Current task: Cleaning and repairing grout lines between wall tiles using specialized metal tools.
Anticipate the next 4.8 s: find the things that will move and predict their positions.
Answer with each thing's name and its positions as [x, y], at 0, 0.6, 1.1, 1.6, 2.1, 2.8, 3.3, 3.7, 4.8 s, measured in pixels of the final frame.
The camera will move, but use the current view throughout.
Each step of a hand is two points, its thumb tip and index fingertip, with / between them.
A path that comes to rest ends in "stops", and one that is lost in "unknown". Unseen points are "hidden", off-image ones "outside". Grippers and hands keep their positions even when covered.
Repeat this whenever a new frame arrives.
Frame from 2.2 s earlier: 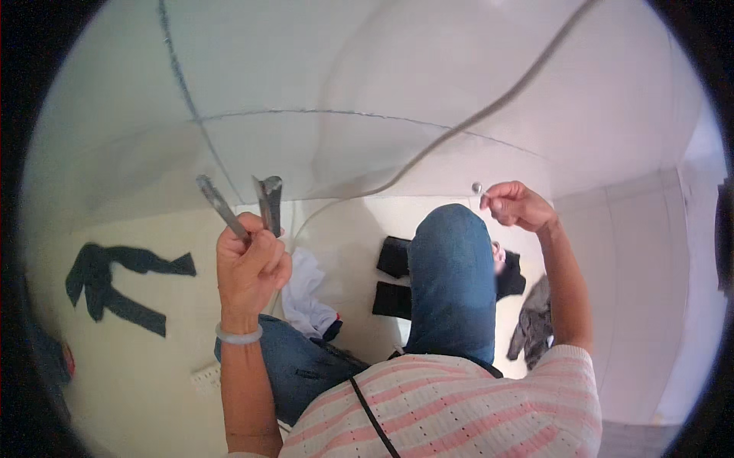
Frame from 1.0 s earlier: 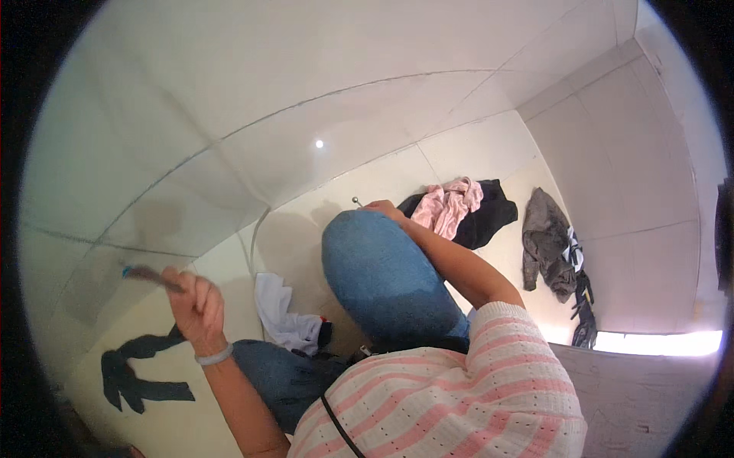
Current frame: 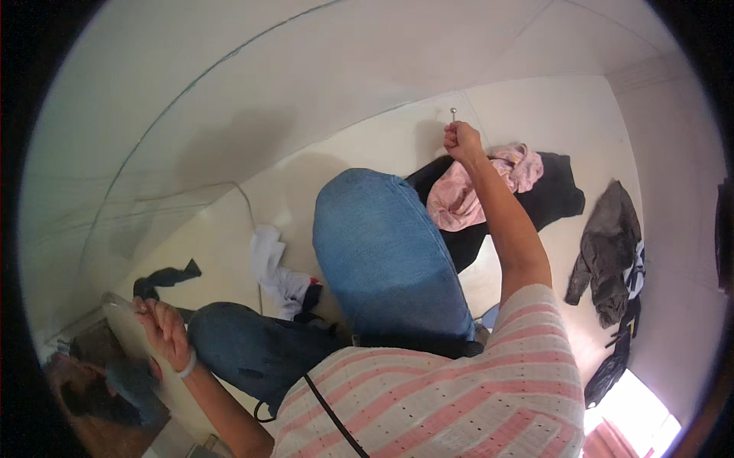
ball-tipped metal grout tool: [454, 119] [426, 121] [388, 114] [302, 66] [174, 127] [122, 214] [121, 201] [118, 205] [129, 188]
narrow flat metal scraper: [122, 303] [164, 263] [145, 287] [146, 292] [146, 297] [146, 313] [142, 315] stops
pair of wide metal scrapers: [124, 316] [198, 255] [168, 270] [164, 270] [155, 271] [151, 300] [144, 307] stops
left hand: [138, 315]/[141, 304] [197, 277]/[194, 278] [172, 296]/[176, 298] [170, 297]/[176, 306] [170, 298]/[175, 299] [166, 323]/[172, 324] [163, 332]/[166, 329] [165, 334]/[168, 332] [162, 328]/[167, 330]
right hand: [451, 124]/[449, 126] [424, 127]/[424, 129] [395, 123]/[394, 126] [313, 78]/[320, 83] [186, 132]/[191, 133] [129, 218]/[135, 217] [127, 204]/[130, 203] [123, 208]/[126, 209] [133, 192]/[136, 191]

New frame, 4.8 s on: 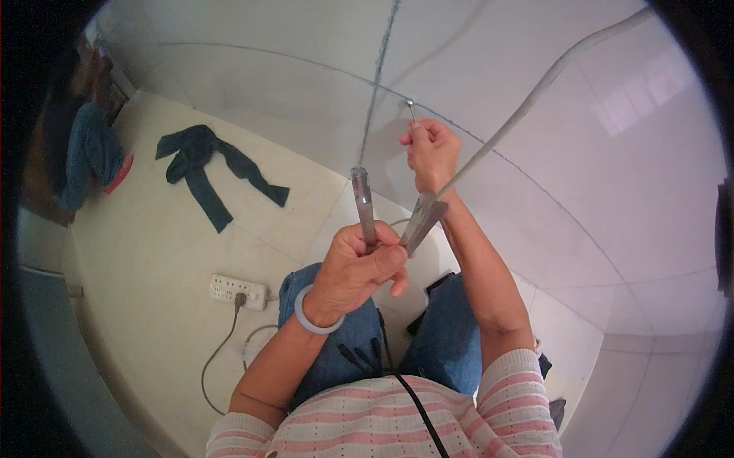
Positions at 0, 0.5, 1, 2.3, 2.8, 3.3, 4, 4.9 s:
ball-tipped metal grout tool: [413, 116] [438, 128] [468, 147] [549, 211] [574, 238] [591, 257] [610, 279] [618, 289]
narrow flat metal scraper: [365, 206] [361, 203] [363, 204] [372, 205] [386, 209] [387, 207] [394, 205] [393, 201]
pair of wide metal scrapers: [422, 222] [416, 220] [414, 218] [405, 214] [413, 216] stops
left hand: [399, 248]/[393, 253] [393, 246]/[390, 249] [395, 244]/[385, 250] [395, 239]/[386, 243] [402, 241]/[393, 243] [401, 238]/[391, 240] [402, 234]/[397, 233] [400, 230]/[393, 231]
right hand: [413, 123]/[410, 125] [439, 137]/[434, 138] [471, 158]/[463, 159] [549, 223]/[543, 220] [574, 249]/[569, 244] [590, 266]/[586, 262] [608, 286]/[605, 282] [612, 295]/[611, 290]

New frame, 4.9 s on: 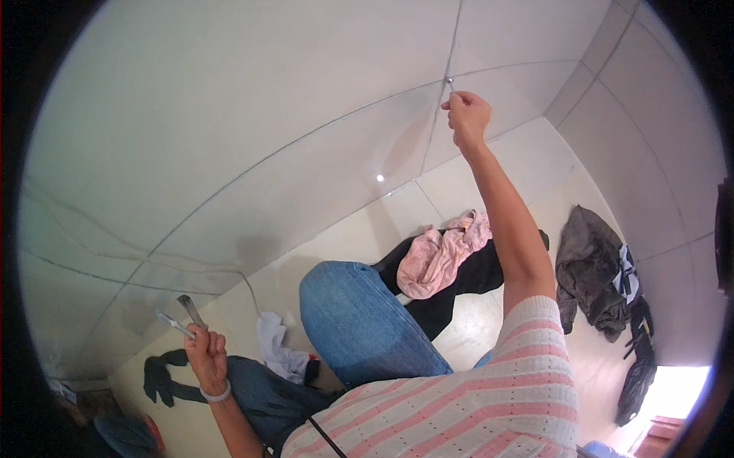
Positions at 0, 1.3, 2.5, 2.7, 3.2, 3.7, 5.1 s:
ball-tipped metal grout tool: [452, 88] [365, 145] [372, 189] [373, 187] [365, 182] [330, 181] [370, 279]
narrow flat metal scraper: [175, 324] [205, 312] [277, 212] [288, 207] [281, 221] [289, 221] [304, 187]
pair of wide metal scrapers: [193, 311] [226, 299] [316, 193] [331, 187] [324, 198] [325, 213] [342, 290]
left hand: [199, 329]/[199, 332] [228, 316]/[225, 319] [311, 220]/[315, 225] [326, 219]/[332, 221] [319, 230]/[324, 234] [313, 237]/[327, 230] [334, 325]/[351, 333]
right hand: [454, 100]/[448, 98] [369, 161]/[367, 158] [351, 204]/[346, 208] [346, 206]/[342, 205] [360, 191]/[342, 205] [328, 207]/[307, 214] [313, 197]/[298, 204]

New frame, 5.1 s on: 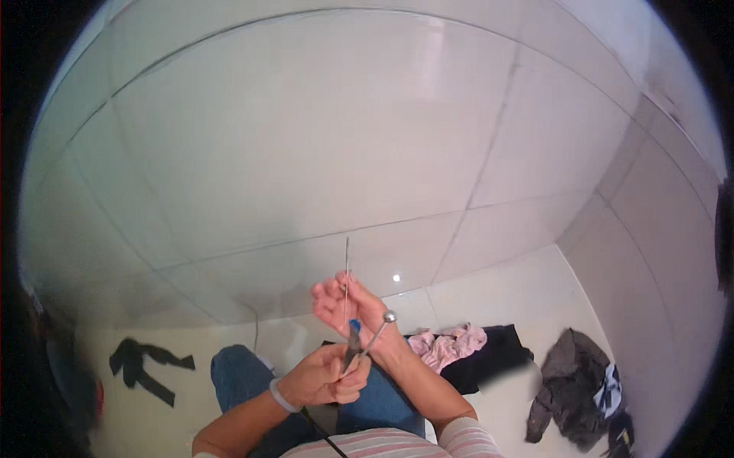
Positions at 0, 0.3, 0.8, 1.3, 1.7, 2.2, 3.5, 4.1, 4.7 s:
ball-tipped metal grout tool: [374, 340] [339, 314] [271, 314] [269, 321] [267, 321] [261, 324] [248, 325] [233, 337] [232, 337]
narrow flat metal scraper: [347, 269] [449, 218] [513, 110] [506, 99] [508, 89] [517, 69] [510, 140] [447, 228] [447, 223]
pair of wide metal scrapers: [353, 341] [322, 323] [263, 319] [260, 327] [259, 329] [255, 330] [239, 333] [228, 346] [227, 345]
left hand: [341, 360]/[348, 372] [312, 344]/[315, 355] [261, 335]/[268, 337] [253, 344]/[263, 343] [256, 346]/[261, 343] [252, 347]/[256, 346] [238, 349]/[244, 351] [228, 358]/[233, 358] [228, 359]/[232, 358]
right hand: [352, 278]/[339, 279] [454, 231]/[446, 230] [509, 123]/[511, 119] [503, 107]/[504, 105] [505, 98]/[508, 97] [516, 81]/[517, 80] [510, 153]/[507, 149] [446, 238]/[446, 235] [444, 233]/[444, 230]

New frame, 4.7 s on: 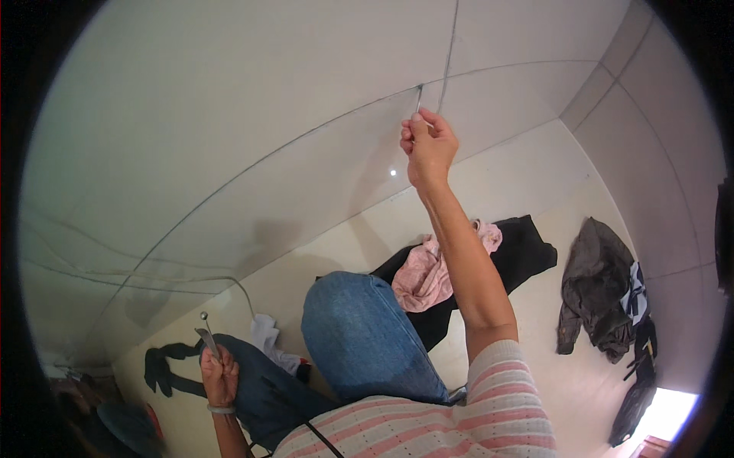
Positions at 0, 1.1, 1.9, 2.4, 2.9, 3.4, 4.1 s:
narrow flat metal scraper: [419, 101] [411, 100] [401, 106] [382, 112] [432, 90] [433, 90] [380, 114]
right hand: [417, 116]/[416, 110] [404, 115]/[409, 111] [396, 122]/[397, 117] [376, 135]/[381, 127] [425, 105]/[428, 101] [428, 103]/[429, 102] [376, 132]/[376, 129]

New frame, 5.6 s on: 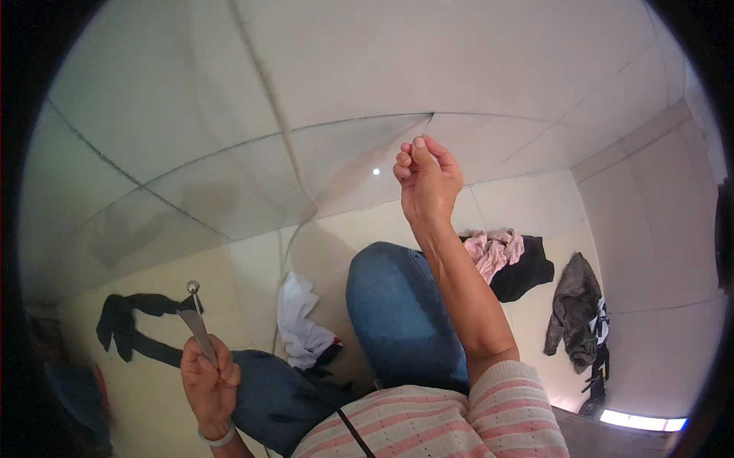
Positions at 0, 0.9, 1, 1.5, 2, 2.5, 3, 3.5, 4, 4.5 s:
ball-tipped metal grout tool: [197, 305] [171, 321] [169, 324] [166, 335] [169, 347] [168, 352] [169, 355] [175, 361] [170, 352] [170, 344]
narrow flat metal scraper: [427, 125] [276, 135] [264, 145] [167, 160] [157, 164] [150, 168] [145, 172] [142, 169] [155, 165] [167, 158]
pair of wide metal scrapers: [198, 330] [181, 353] [181, 354] [187, 362] [190, 373] [190, 378] [191, 381] [196, 383] [193, 380] [192, 374]
left hand: [200, 355]/[209, 351] [181, 381]/[194, 365] [180, 385]/[191, 373] [190, 398]/[204, 395] [194, 407]/[209, 405] [195, 413]/[207, 410] [196, 416]/[210, 413] [202, 418]/[208, 412] [196, 415]/[211, 412] [198, 411]/[205, 405]
right hand: [420, 140]/[424, 137] [282, 157]/[287, 149] [274, 171]/[279, 160] [185, 166]/[185, 155] [175, 166]/[179, 166] [169, 172]/[175, 176] [164, 173]/[169, 174] [161, 170]/[166, 172] [172, 164]/[178, 166] [187, 157]/[193, 159]

